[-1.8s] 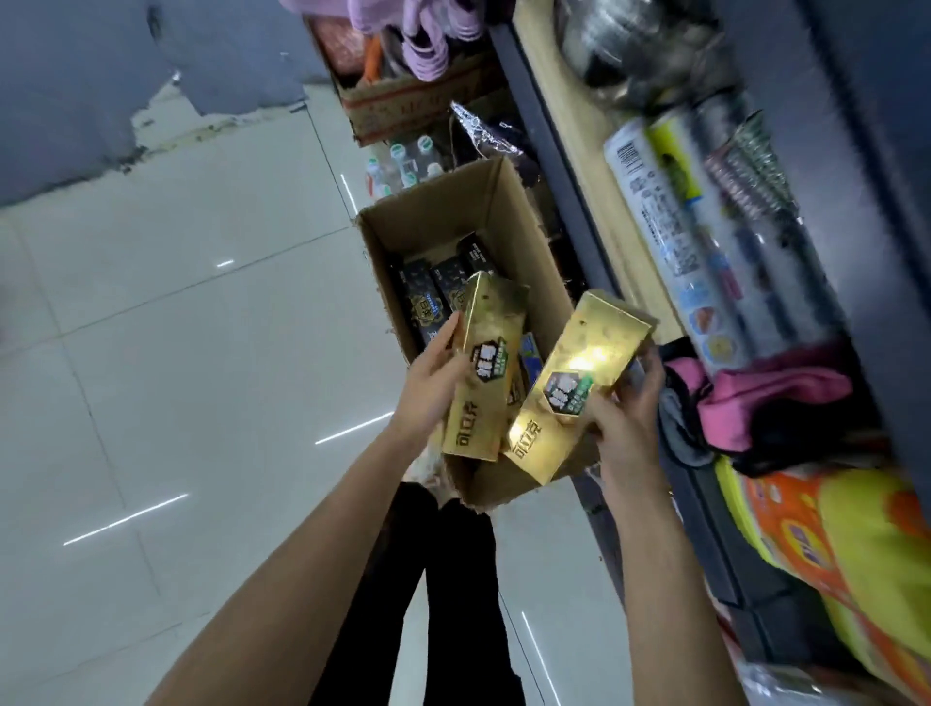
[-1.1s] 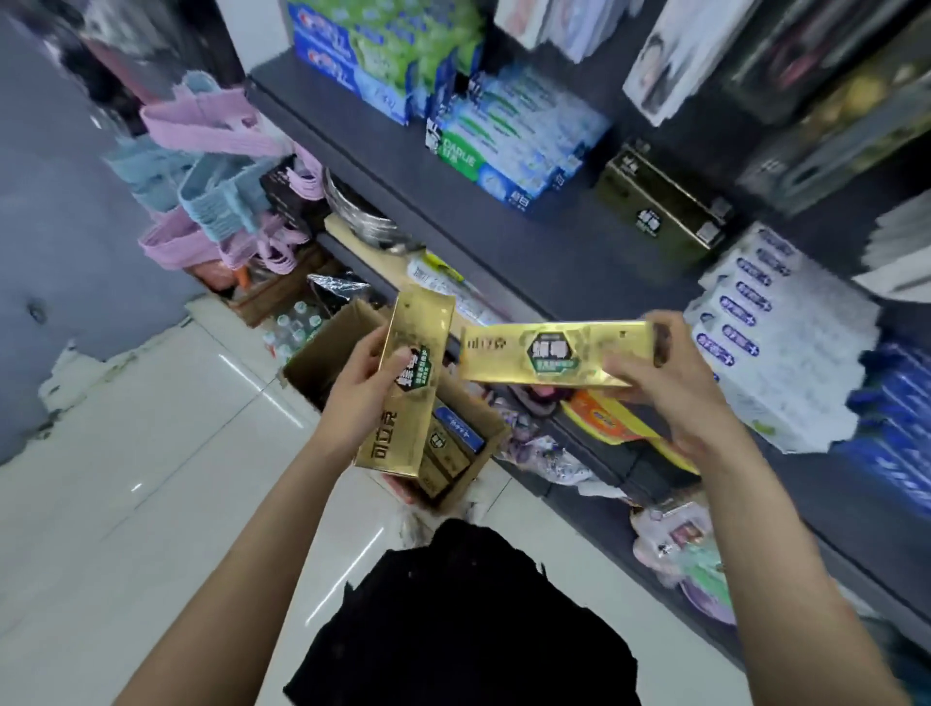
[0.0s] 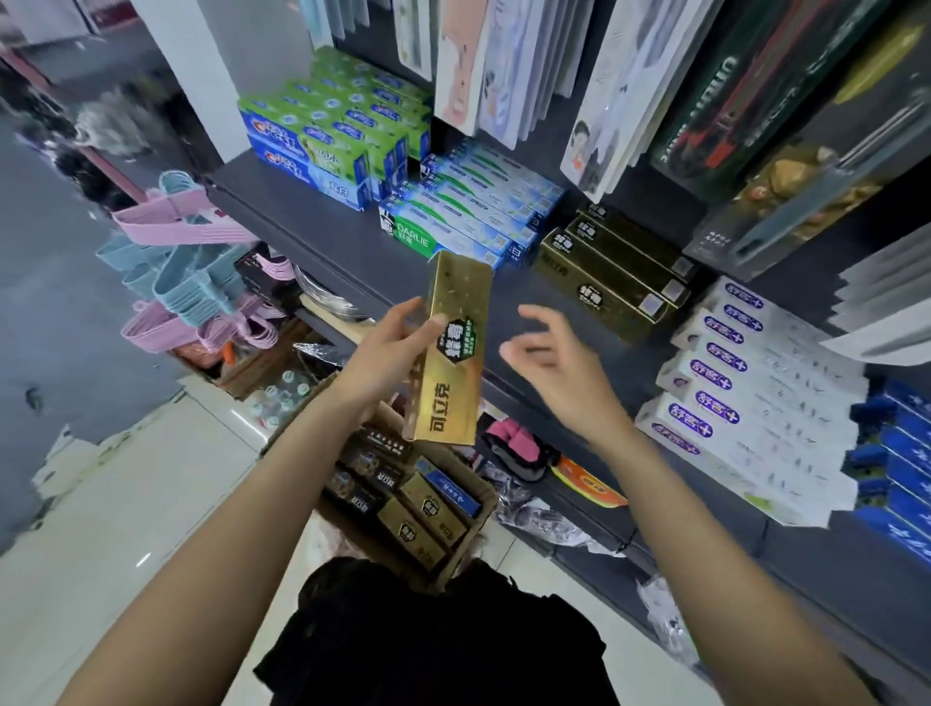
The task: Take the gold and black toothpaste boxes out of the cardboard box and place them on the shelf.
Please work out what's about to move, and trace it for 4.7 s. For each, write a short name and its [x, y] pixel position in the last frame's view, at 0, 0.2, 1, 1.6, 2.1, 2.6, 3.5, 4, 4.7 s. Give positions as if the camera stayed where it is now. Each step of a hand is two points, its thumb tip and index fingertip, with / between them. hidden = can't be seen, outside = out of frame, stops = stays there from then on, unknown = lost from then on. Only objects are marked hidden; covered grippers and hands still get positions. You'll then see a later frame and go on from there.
gold toothpaste box: [452, 349] [476, 364] [594, 296] hidden hidden hidden hidden [593, 293] [593, 293]
black toothpaste box: [336, 481] [336, 481] [336, 481] [336, 481] [337, 480] [339, 473] [304, 487] [322, 446] [394, 368]
black toothpaste box: [365, 435] [365, 435] [365, 435] [365, 435] [365, 435] [365, 435] [366, 431] [415, 427] [575, 322]
left hand: [445, 315]/[433, 302] [511, 354]/[501, 327] [428, 406]/[434, 372] [302, 483]/[267, 477] [306, 491]/[276, 473] [305, 487]/[273, 470] [302, 472]/[284, 469] [317, 427]/[306, 417] [398, 334]/[388, 328]
right hand: [506, 347]/[518, 308] [503, 372]/[522, 278] [601, 336]/[601, 296] [366, 476]/[362, 457] [346, 498]/[331, 463] [339, 486]/[344, 446] [379, 447]/[369, 415] [402, 452]/[410, 407] [600, 318]/[665, 262]

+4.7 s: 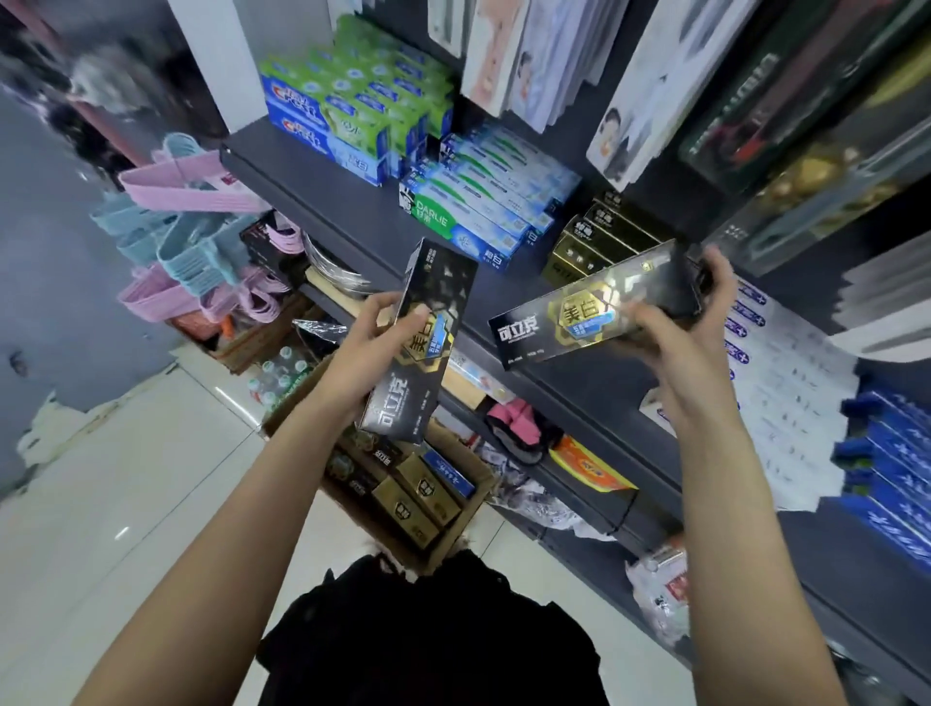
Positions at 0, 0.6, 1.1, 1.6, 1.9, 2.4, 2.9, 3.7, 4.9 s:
black toothpaste box: [420, 342] [427, 341] [472, 337] [589, 357] [578, 332] [589, 343] stops
black toothpaste box: [596, 306] [636, 330] [589, 305] [601, 310] stops
black toothpaste box: hidden hidden [343, 467] [343, 467] [343, 467] [343, 467] [343, 467] [342, 444] [335, 434]
black toothpaste box: [367, 440] [367, 440] [367, 440] [367, 440] [365, 438] [362, 435] [359, 433] [374, 419] [375, 430]
left hand: [429, 308]/[417, 302] [430, 312]/[413, 313] [512, 323]/[491, 295] [576, 356]/[596, 314] [510, 359]/[512, 313] [348, 430]/[348, 408] [307, 453]/[267, 442] [308, 463]/[276, 442] [352, 422]/[328, 413]
right hand: [626, 302]/[691, 251] [654, 347]/[694, 300] [619, 334]/[641, 310] [598, 378]/[614, 347] [620, 369]/[652, 340] [455, 453]/[438, 447] [356, 456]/[352, 435] [355, 464]/[350, 420] [341, 440]/[364, 389]

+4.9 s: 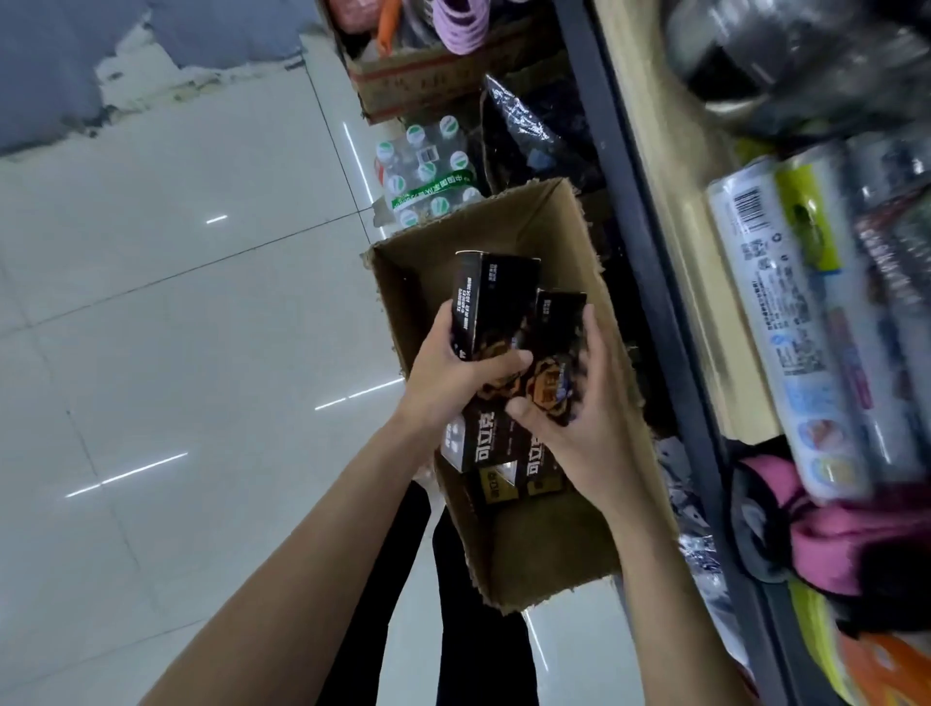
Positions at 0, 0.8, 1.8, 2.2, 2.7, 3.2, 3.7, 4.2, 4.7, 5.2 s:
black toothpaste box: [487, 357] [542, 540] hidden hidden hidden hidden hidden hidden hidden hidden

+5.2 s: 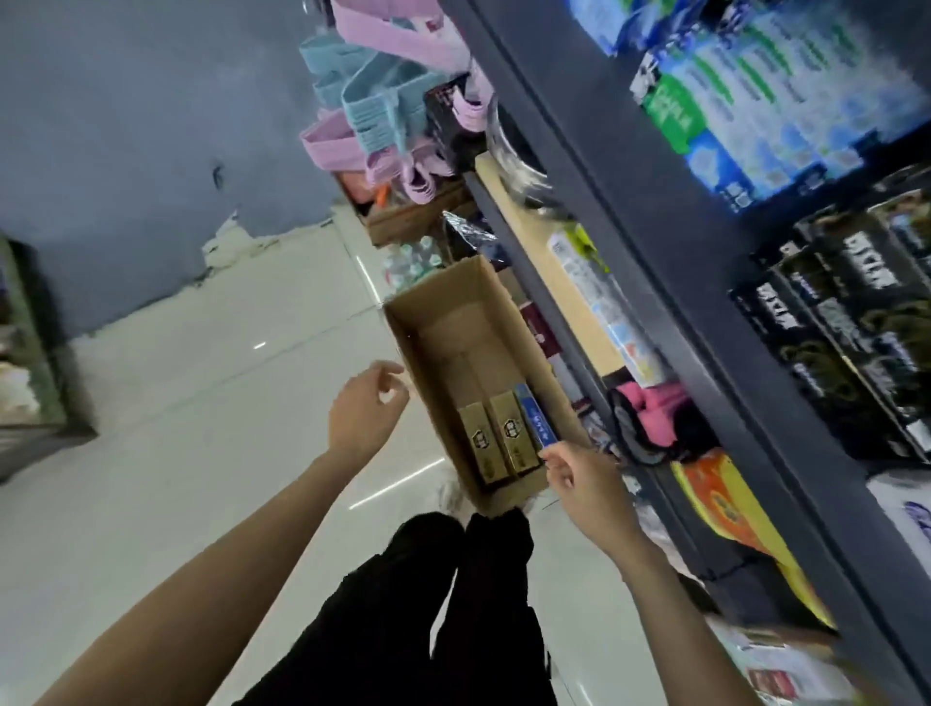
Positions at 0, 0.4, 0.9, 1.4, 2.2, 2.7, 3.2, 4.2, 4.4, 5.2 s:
gold toothpaste box: [482, 443] [482, 443] [482, 443] [482, 443] [470, 415] [482, 444] [657, 533] outside outside outside
gold toothpaste box: [514, 431] [514, 431] [512, 445] [507, 439] [496, 402] [483, 385] [478, 368] [877, 404] [859, 395] outside
left hand: [404, 384]/[405, 372] [427, 384]/[401, 366] [426, 391]/[407, 368] [426, 389]/[406, 368] [425, 388]/[395, 366] [484, 431]/[502, 353] [509, 385]/[506, 364] outside/[909, 376] outside/[879, 367] outside/[929, 368]
right hand: [550, 470]/[538, 459] [482, 424]/[483, 398] [473, 424]/[476, 404] [468, 422]/[467, 398] [484, 416]/[498, 395] [503, 388]/[525, 352] [818, 498]/[798, 500] outside outside outside

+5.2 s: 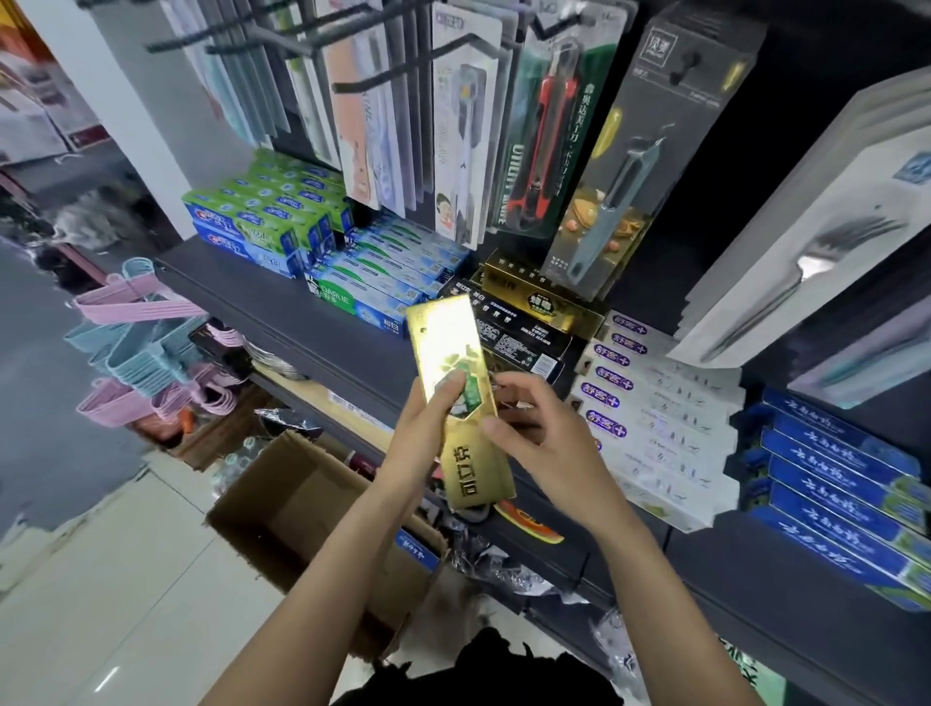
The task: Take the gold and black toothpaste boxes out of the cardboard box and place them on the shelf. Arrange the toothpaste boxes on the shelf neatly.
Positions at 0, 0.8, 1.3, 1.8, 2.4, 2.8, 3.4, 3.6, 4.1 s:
gold toothpaste box: [460, 402] [556, 356] [522, 295] stops
blue toothpaste box: [416, 549] [416, 549] [416, 549] [416, 549] [406, 534] [417, 536] [337, 538] [343, 523] [532, 628]
left hand: [464, 373]/[460, 375] [510, 339]/[525, 301] [478, 388]/[492, 330] [323, 482]/[328, 475] [283, 569]/[253, 570] [289, 573]/[258, 567] [271, 570]/[297, 547] [235, 571]/[302, 560] outside/[553, 670]
right hand: [480, 420]/[488, 379] [582, 380]/[603, 339] [569, 323]/[571, 306] [425, 528]/[410, 522] [379, 562]/[375, 540] [397, 552]/[385, 538] [320, 508]/[327, 464] [357, 509]/[379, 451] outside/[566, 628]

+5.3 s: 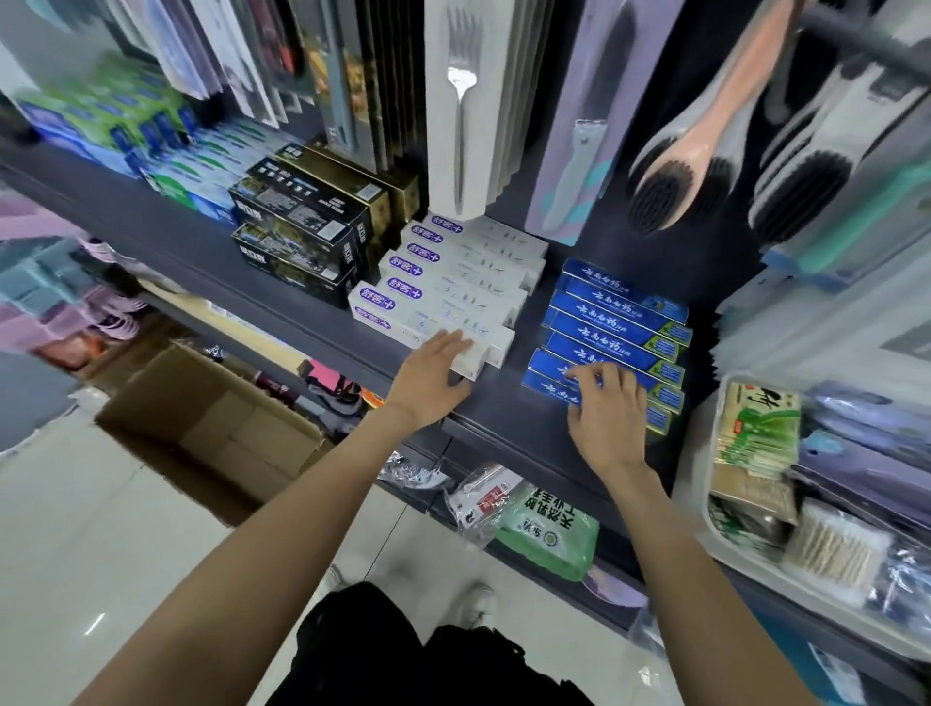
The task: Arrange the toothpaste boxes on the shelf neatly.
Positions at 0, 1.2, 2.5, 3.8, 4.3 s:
left hand: [468, 377]/[469, 334] [520, 369]/[529, 290] [613, 330]/[598, 274] [566, 402]/[582, 316] [570, 404]/[584, 313]
right hand: [581, 412]/[575, 381] [573, 333]/[603, 321] [625, 322]/[655, 300] [611, 367]/[655, 343] [619, 368]/[652, 348]

